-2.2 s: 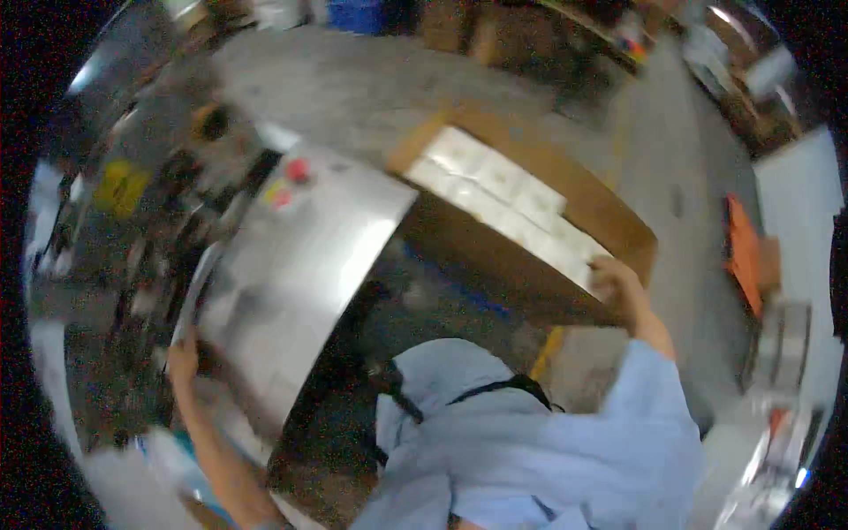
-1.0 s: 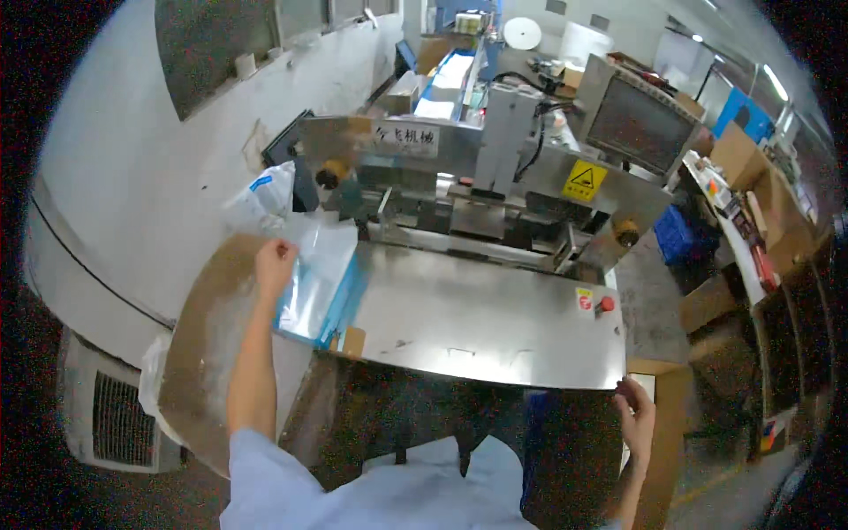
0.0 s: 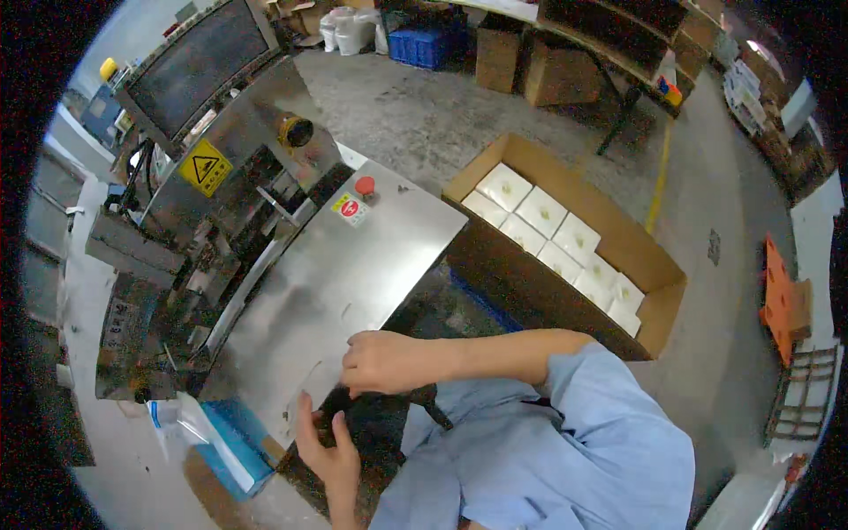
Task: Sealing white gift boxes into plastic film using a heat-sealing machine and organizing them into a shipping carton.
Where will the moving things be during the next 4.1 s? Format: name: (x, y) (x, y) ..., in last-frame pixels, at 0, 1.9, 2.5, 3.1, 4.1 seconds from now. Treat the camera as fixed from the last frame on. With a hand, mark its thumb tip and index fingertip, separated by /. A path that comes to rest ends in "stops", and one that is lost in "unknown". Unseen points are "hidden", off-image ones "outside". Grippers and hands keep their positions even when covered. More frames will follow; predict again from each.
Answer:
white square pack with gold motif: hidden hidden hidden (265, 309) (251, 319)
clear plastic bag: (318, 387) (265, 314) (267, 305) hidden hidden
left hand: (340, 415)/(322, 402) (331, 347)/(298, 339) (331, 347)/(298, 341) (308, 358)/(267, 367) (250, 322)/(255, 320)
right hand: (359, 395)/(364, 379) (259, 280)/(248, 264) (247, 271)/(241, 259) (241, 276)/(241, 259) (272, 297)/(274, 278)

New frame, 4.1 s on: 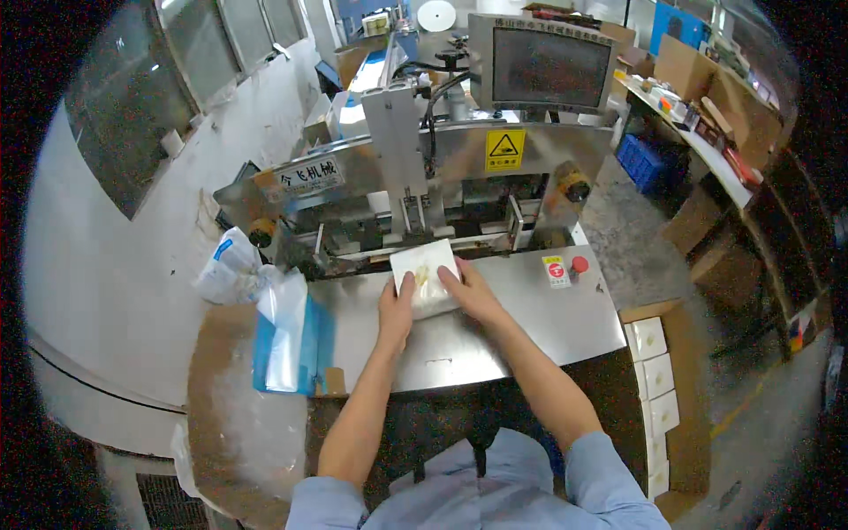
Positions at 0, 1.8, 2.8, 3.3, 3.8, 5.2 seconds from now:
white square pack with gold motif: (427, 277) (662, 438) stops
clear plastic bag: hidden hidden (286, 321) (276, 323) (466, 391) (457, 398)
left hand: (418, 277)/(416, 276) (184, 300)/(188, 291) (251, 292)/(250, 293) (251, 286)/(246, 279) (457, 391)/(460, 381) (424, 389)/(421, 386)
right hand: (449, 275)/(457, 261) (646, 439)/(646, 440) (607, 358)/(610, 338) (585, 359)/(588, 339) (475, 388)/(472, 366) (505, 380)/(502, 377)

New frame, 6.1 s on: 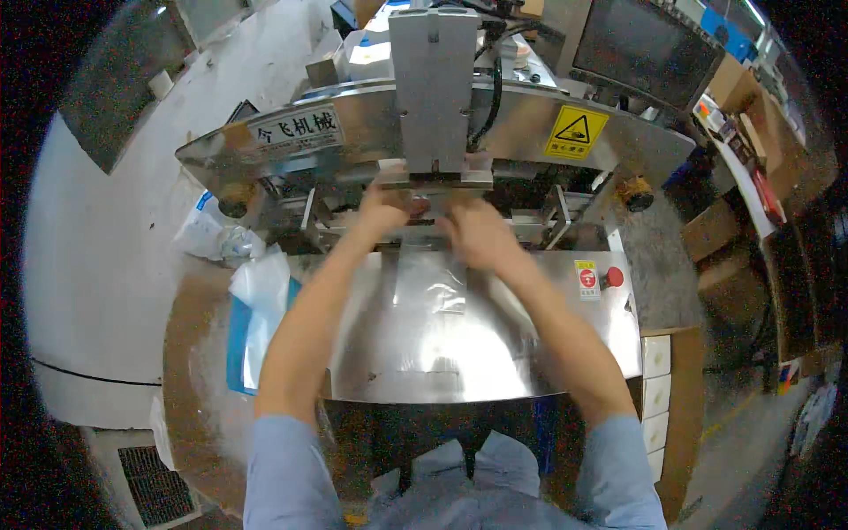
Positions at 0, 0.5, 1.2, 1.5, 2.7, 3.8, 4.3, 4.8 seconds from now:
white square pack with gold motif: hidden hidden hidden (452, 268) (470, 300) (655, 504) (656, 512) (656, 512)
clear plastic bag: (431, 269) (457, 270) (455, 263) hidden hidden hidden hidden hidden
left hand: (422, 212)/(418, 194) (477, 350)/(454, 317) (471, 348)/(444, 314) (461, 345)/(421, 310) (416, 289)/(427, 298) (423, 265)/(425, 251) (266, 282)/(265, 257) (237, 303)/(232, 290)
right hand: (455, 227)/(460, 214) (464, 234)/(469, 204) (466, 216)/(474, 203) (469, 213)/(479, 201) (494, 290)/(492, 278) (644, 511)/(658, 496) (641, 495)/(645, 495) (663, 430)/(666, 425)

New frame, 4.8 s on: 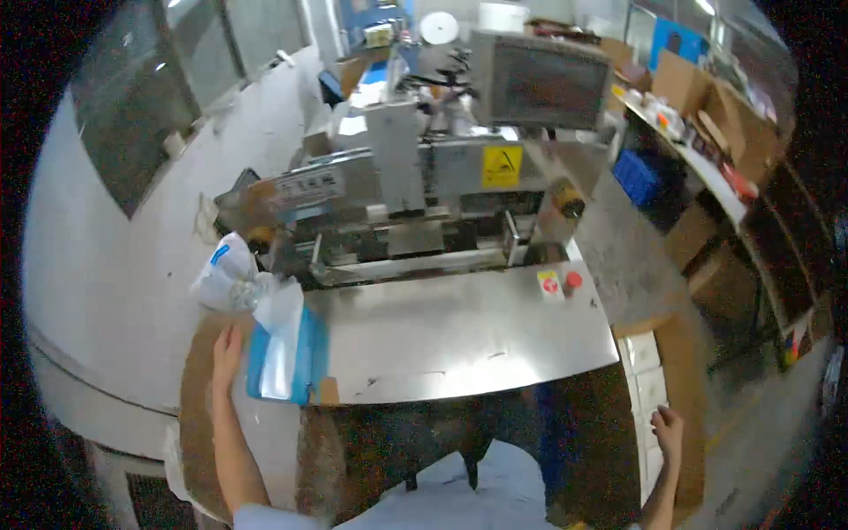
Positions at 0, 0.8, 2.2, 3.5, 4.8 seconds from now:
clear plastic bag: (280, 338) (417, 341) (475, 414) (407, 306) (433, 286)
left hand: (245, 335)/(240, 325) (390, 353)/(387, 338) (472, 425)/(488, 392) (407, 253)/(406, 252) (456, 352)/(432, 325)
right hand: (660, 419)/(663, 414) (494, 376)/(507, 329) (495, 420)/(492, 414) (459, 255)/(464, 256) (433, 247)/(442, 226)

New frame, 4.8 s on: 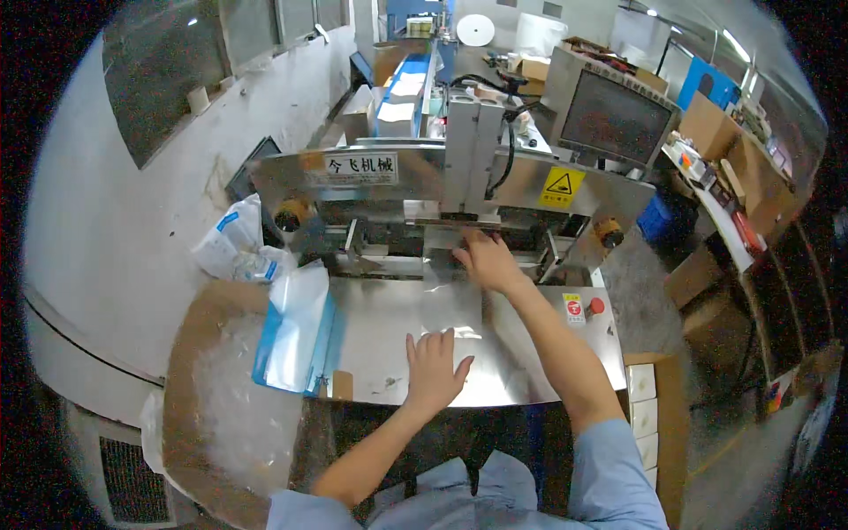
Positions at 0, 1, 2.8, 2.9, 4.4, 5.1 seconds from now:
clear plastic bag: hidden hidden (284, 320) (284, 320) (336, 308) (468, 402)
left hand: (472, 361)/(451, 332) (439, 337)/(409, 311) (437, 281)/(418, 278) (440, 280)/(420, 278) (348, 305)/(343, 299) (465, 421)/(464, 401)
right hand: (461, 253)/(471, 233) (501, 309)/(508, 290) (605, 391)/(609, 381) (605, 395)/(610, 385) (551, 393)/(572, 360) (488, 422)/(492, 415)

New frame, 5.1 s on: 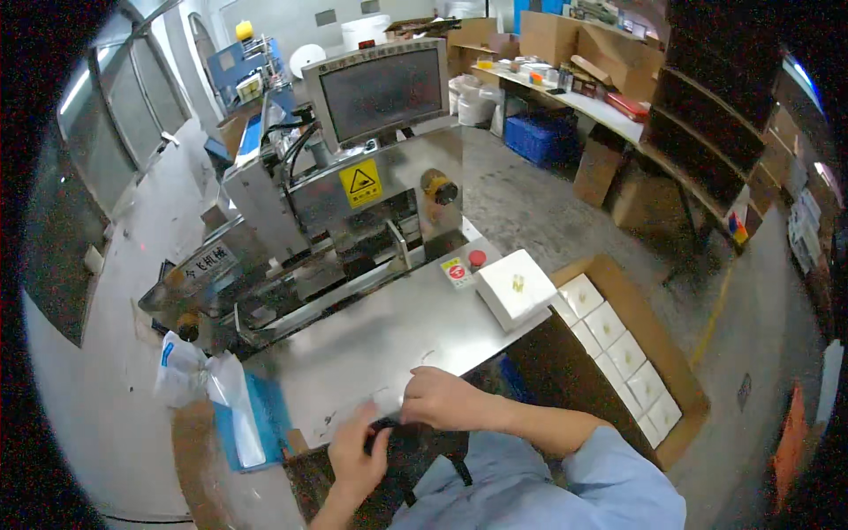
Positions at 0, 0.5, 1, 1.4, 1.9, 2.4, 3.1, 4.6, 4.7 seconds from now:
white square pack with gold motif: hidden hidden hidden hidden hidden hidden (340, 319) (466, 315) (462, 314)
clear plastic bag: (378, 411) (417, 445) (346, 347) (332, 330) (344, 327) (348, 331) hidden hidden hidden
left hand: (391, 427)/(379, 411) (379, 461)/(381, 453) (321, 313)/(322, 315) (314, 294)/(310, 292) (394, 376)/(365, 359) (380, 383)/(350, 366) (353, 376)/(315, 368) (387, 308)/(373, 303) (374, 296)/(367, 303)
right hand: (415, 418)/(414, 410) (455, 429)/(459, 426) (369, 292)/(373, 290) (339, 303)/(341, 289) (350, 298)/(350, 285) (329, 297)/(335, 285) (350, 283)/(356, 269) (483, 355)/(479, 313) (478, 375)/(472, 336)

